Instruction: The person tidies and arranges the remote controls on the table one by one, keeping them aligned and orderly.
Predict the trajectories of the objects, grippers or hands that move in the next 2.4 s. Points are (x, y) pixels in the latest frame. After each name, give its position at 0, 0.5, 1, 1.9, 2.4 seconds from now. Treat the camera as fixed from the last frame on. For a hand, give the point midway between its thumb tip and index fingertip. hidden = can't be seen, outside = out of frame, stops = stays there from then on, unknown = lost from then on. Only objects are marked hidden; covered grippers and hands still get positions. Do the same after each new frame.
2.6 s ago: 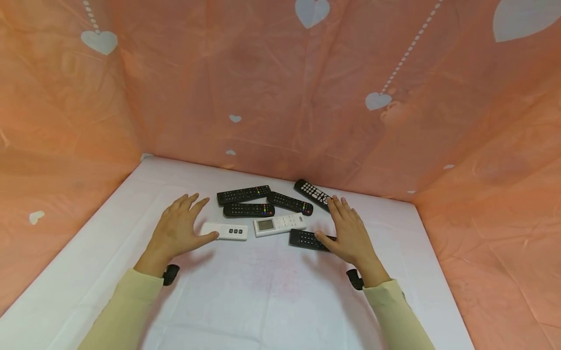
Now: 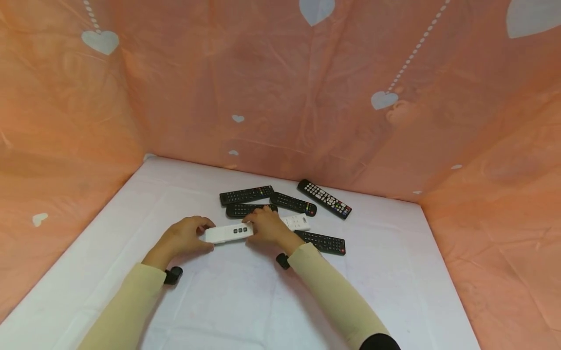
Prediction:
slim white remote with three dark buttons: (229, 232) (231, 236) (228, 243) (221, 242) (218, 243)
left hand: (211, 239) (216, 248) (216, 254) (211, 255) (209, 249)
right hand: (242, 233) (246, 226) (237, 225) (226, 227) (228, 225)

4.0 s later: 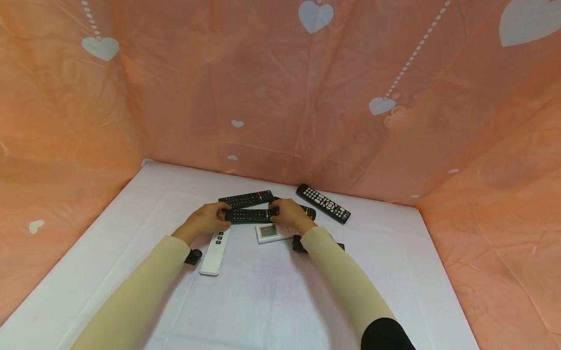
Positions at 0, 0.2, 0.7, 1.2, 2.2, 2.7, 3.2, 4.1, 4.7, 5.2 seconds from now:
black remote with rounded ends: (251, 216) (250, 215) (249, 214) (251, 211) (249, 217) (244, 225) (234, 241) (232, 251) stops
left hand: (228, 217) (228, 217) (226, 214) (229, 214) (226, 228) (223, 239) (219, 260) (220, 271) (218, 266) (220, 253)
right hand: (266, 214) (266, 214) (265, 213) (269, 210) (269, 207) (260, 210) (247, 218) (240, 226) (235, 225) (242, 223)

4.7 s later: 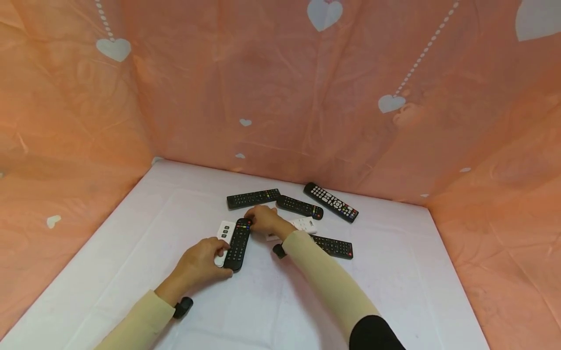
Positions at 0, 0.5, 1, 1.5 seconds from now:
left hand: (226, 263) (229, 250) (227, 222) (226, 205)
right hand: (243, 223) (250, 221) (265, 208) (268, 197)

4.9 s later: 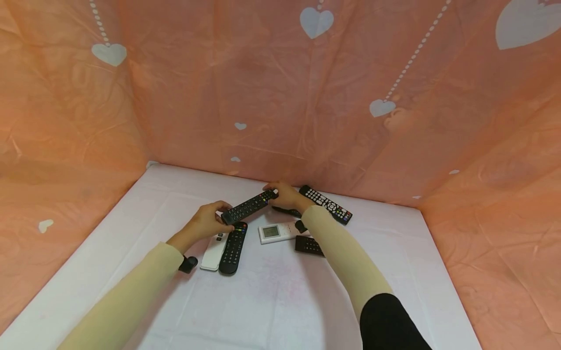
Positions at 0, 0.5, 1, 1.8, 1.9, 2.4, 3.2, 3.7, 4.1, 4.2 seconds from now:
long black rectangular remote: (250, 207) (250, 210) (248, 215) (250, 224) (251, 225) (255, 229) (250, 240) stops
left hand: (228, 219) (230, 224) (229, 232) (236, 241) (236, 242) (235, 246) (236, 259) stops
right hand: (262, 196) (265, 194) (262, 198) (259, 202) (259, 202) (259, 206) (251, 216) stops

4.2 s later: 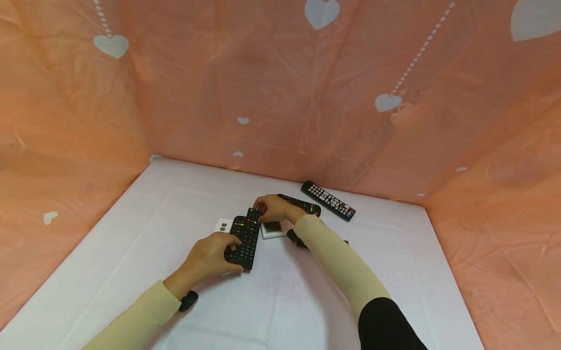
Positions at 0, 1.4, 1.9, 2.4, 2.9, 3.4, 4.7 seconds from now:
long black rectangular remote: (249, 238) (251, 243) (253, 252) stops
white air conditioner remote with screen: (280, 228) (280, 228) (280, 228) (292, 227) (293, 227) (294, 227) (293, 221)
left hand: (238, 259) (242, 263) (255, 248) (270, 228) (273, 230) (272, 233) (270, 223)
right hand: (253, 216) (256, 219) (272, 210) (303, 217) (308, 224) stops

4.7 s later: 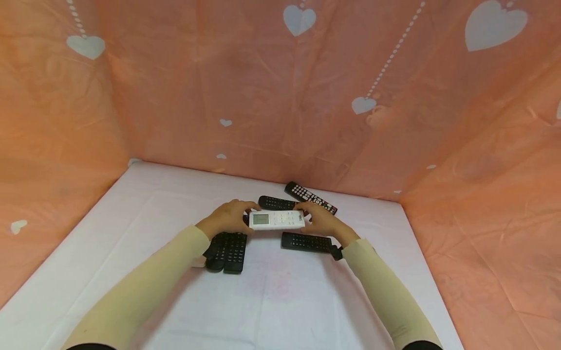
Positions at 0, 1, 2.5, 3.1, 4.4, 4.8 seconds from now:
white air conditioner remote with screen: (277, 220) (276, 215) (270, 227) (263, 235) (256, 243) (257, 246)
left hand: (255, 223) (250, 205) (254, 206) (254, 213) (251, 220) (259, 206)
right hand: (293, 220) (291, 224) (276, 245) (265, 256) (257, 262) (284, 236)

